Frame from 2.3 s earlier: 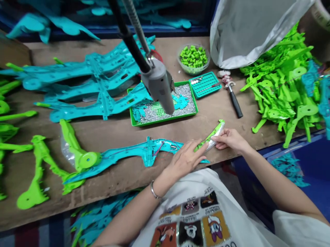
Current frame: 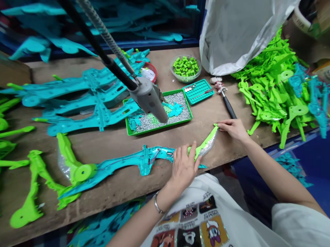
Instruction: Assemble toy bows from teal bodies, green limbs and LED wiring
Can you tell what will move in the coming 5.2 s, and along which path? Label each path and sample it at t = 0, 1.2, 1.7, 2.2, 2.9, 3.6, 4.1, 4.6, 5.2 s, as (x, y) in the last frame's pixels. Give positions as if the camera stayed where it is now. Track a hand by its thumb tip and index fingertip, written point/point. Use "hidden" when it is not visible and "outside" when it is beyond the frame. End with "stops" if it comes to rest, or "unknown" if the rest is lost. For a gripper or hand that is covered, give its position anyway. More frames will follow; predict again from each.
clear plastic blade insert: (209, 145) (209, 147) (207, 149) (206, 153) (205, 153) (205, 151) (201, 147) (196, 149) (196, 149)
green limb cover with round end: (205, 142) (208, 141) (207, 142) (207, 144) (205, 146) (202, 147) (196, 145) (189, 148) (189, 148)
gray electric screwdriver: (149, 98) (149, 98) (149, 98) (149, 98) (149, 98) (149, 98) (149, 98) (149, 100) (154, 75)
left hand: (200, 156)/(196, 143) (202, 159)/(203, 145) (198, 158)/(196, 137) (197, 162)/(192, 158) (195, 155)/(190, 159) (190, 162)/(188, 158) (185, 160)/(183, 155) (172, 153)/(172, 151) (165, 120)/(161, 115)
right hand: (216, 125)/(216, 123) (210, 134)/(211, 133) (203, 143)/(206, 139) (204, 146)/(207, 139) (203, 146)/(207, 139) (214, 128)/(212, 129) (209, 123)/(210, 124) (151, 125)/(152, 100) (155, 100)/(147, 81)

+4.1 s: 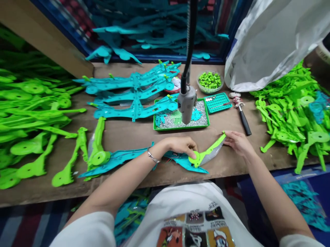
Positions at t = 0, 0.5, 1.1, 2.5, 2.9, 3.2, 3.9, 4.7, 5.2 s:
green limb cover with round end: (209, 150) (203, 151) stops
gray electric screwdriver: (187, 103) (186, 103) (196, 85) (200, 93) (217, 143) (218, 151) (204, 120) (192, 96) (235, 131)
left hand: (199, 161)/(196, 156) (189, 151)/(188, 150) (186, 121)/(183, 117) (202, 172)/(195, 148) (202, 171)/(197, 149) (202, 171)/(197, 150) (202, 172)/(196, 150) (203, 172)/(196, 149) (209, 172)/(205, 149)
right hand: (224, 132)/(224, 133) (179, 123)/(183, 103) (187, 103)/(184, 88) (183, 101)/(188, 98) (200, 147)/(202, 137) (200, 155)/(201, 147) unknown

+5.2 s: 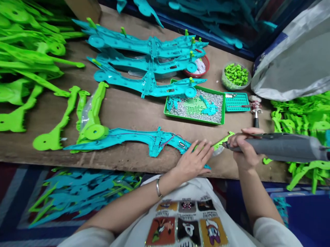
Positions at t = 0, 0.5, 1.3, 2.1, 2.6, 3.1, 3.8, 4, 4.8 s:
teal toy bow body with green limbs: (157, 141) (157, 141) (157, 141) (157, 141) (157, 141) (157, 141) (159, 139) (171, 143) (191, 154)
clear plastic blade insert: (219, 150) (219, 150) (219, 150) (219, 150) (219, 150) (219, 150) (216, 153) (223, 157) (244, 157)
green limb cover with round end: (219, 144) (219, 144) (219, 144) (219, 144) (219, 144) (219, 144) (211, 152) (217, 157) (246, 158)
gray electric screwdriver: (278, 147) (256, 119) (231, 90) (294, 132) (282, 132) (280, 122) (225, 102) (226, 104) (227, 101)
left hand: (211, 171)/(214, 148) (210, 171)/(213, 149) (211, 172)/(212, 149) (210, 170)/(213, 149) (210, 170)/(213, 149) (211, 173)/(214, 149) (160, 157)/(158, 143) (172, 161)/(170, 148) (194, 144)/(202, 142)

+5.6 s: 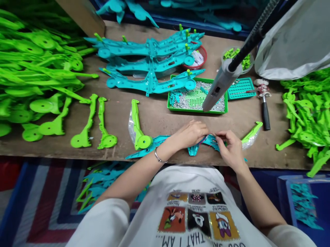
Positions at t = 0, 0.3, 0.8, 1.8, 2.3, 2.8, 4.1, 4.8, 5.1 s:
left hand: (206, 135)/(206, 136) (194, 137)/(195, 136) (183, 141)/(183, 141) (196, 143)/(204, 141) (198, 139)/(201, 139) (199, 142)/(198, 142) (197, 141)/(197, 141) (199, 142)/(199, 143) (201, 146)/(203, 144)
right hand: (218, 137)/(216, 135) (216, 140)/(211, 136) (215, 147)/(210, 141) (201, 154)/(195, 147) (206, 147)/(199, 143) (204, 139)/(201, 136) (204, 138)/(202, 137) (205, 143)/(204, 139) (210, 136)/(209, 133)

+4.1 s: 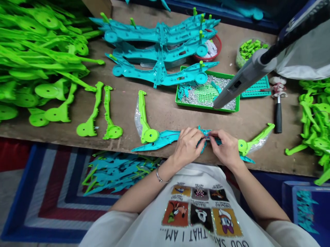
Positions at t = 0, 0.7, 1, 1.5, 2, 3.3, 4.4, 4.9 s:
left hand: (204, 139)/(204, 139) (206, 141)/(206, 141) (208, 144)/(210, 143) (208, 137)/(207, 135) (209, 137)/(207, 134) (209, 137)/(210, 139) (204, 156)/(207, 137) (203, 156)/(207, 138)
right hand: (212, 137)/(209, 135) (213, 142)/(213, 138) (218, 135)/(217, 131) (214, 136)/(211, 129) (214, 133)/(212, 127) (217, 135)/(213, 135) stops

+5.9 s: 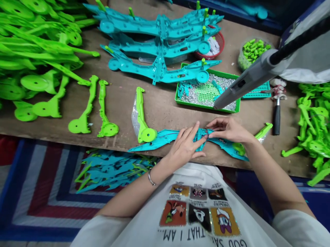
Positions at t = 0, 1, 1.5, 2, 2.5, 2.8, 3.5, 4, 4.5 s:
left hand: (203, 154)/(207, 137) (192, 154)/(193, 142) (199, 154)/(196, 137) (209, 156)/(210, 139) (206, 153)/(209, 139) (207, 153)/(208, 139) (206, 152)/(209, 140) (207, 152)/(210, 140) (210, 154)/(211, 135)
right hand: (209, 137)/(207, 128) (205, 135)/(205, 131) (206, 135)/(205, 131) (207, 134)/(206, 127) (220, 131)/(216, 128) (214, 137)/(205, 133) (213, 137)/(206, 134) (213, 139)/(205, 135) (232, 137)/(229, 132)

